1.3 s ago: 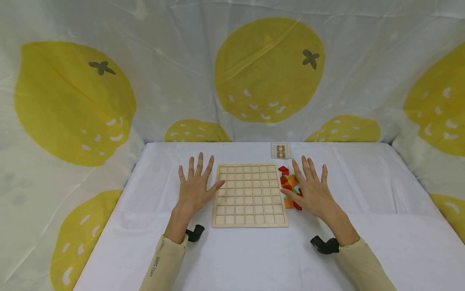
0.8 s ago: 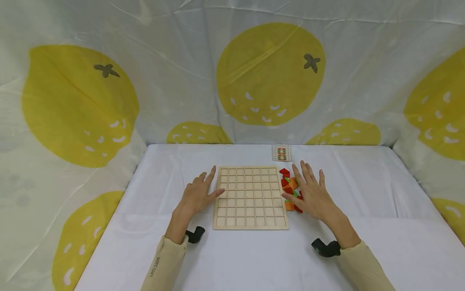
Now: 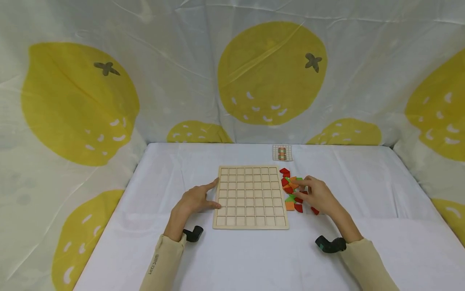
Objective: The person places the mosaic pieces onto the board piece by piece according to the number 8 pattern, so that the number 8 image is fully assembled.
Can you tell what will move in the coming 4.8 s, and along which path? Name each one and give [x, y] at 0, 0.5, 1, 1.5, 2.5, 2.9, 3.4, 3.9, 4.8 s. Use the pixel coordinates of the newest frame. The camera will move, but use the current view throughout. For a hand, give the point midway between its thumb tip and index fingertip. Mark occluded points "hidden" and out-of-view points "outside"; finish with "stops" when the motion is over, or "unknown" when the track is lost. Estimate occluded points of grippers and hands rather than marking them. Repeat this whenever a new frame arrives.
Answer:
red quarter-circle mosaic piece: [288, 189] [288, 189] [288, 189] [288, 190] [291, 187] [293, 186] [292, 186] [290, 187] [273, 182]
right hand: [289, 189] [286, 192] [287, 190] [282, 191] [286, 188] [289, 187] [288, 187] [287, 188] [269, 182]

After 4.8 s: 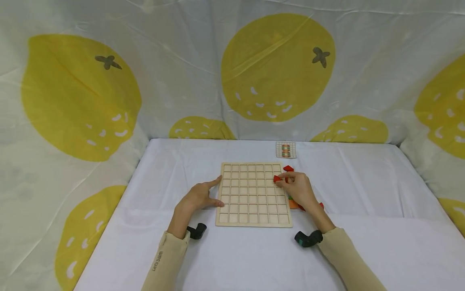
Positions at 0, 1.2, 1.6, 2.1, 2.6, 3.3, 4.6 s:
red quarter-circle mosaic piece: [277, 179] [262, 175] stops
right hand: [272, 180] [257, 175] [256, 175] [264, 176] [289, 181] [301, 179] [297, 181]

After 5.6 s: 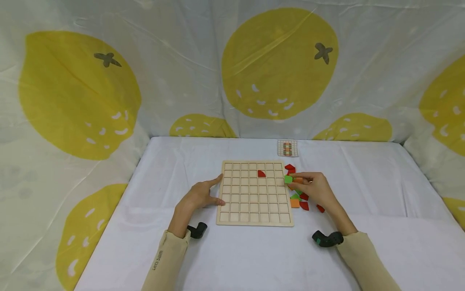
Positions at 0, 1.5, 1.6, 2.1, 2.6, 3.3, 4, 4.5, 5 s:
green square mosaic piece: [288, 179] [263, 181] stops
right hand: [286, 182] [261, 181] [260, 181] [259, 181] [278, 182] [295, 186] [286, 180] [288, 182] [289, 183]

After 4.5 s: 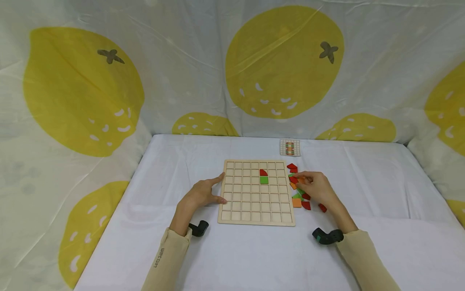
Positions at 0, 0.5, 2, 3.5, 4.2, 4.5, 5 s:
red quarter-circle mosaic piece: [294, 179] [295, 181] [296, 184] [295, 190] [295, 187] [285, 189] [270, 190]
right hand: [291, 181] [291, 183] [292, 185] [293, 192] [293, 189] [283, 191] [268, 191]

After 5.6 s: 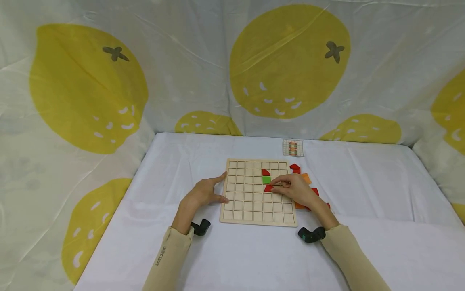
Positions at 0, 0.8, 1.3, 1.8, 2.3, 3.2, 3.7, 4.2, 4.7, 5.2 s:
orange square mosaic piece: [305, 177] [305, 177] [305, 177] [305, 177] [305, 178] [304, 177] [303, 178] [291, 181] [267, 187] [261, 188]
right hand: [266, 189] [263, 188] [276, 184] [299, 182] [302, 182] [303, 181] [301, 180] [288, 183] [263, 189] [257, 189]

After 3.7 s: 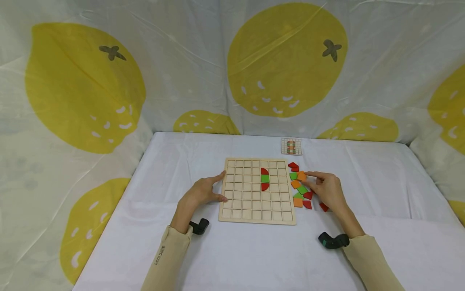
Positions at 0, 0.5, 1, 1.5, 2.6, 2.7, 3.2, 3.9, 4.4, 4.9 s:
orange square mosaic piece: [302, 176] [289, 179] [265, 186] [259, 187] stops
right hand: [299, 178] [287, 182] [262, 188] [255, 188] [253, 187] [253, 187] [263, 185] [294, 182] [309, 184] [311, 187]

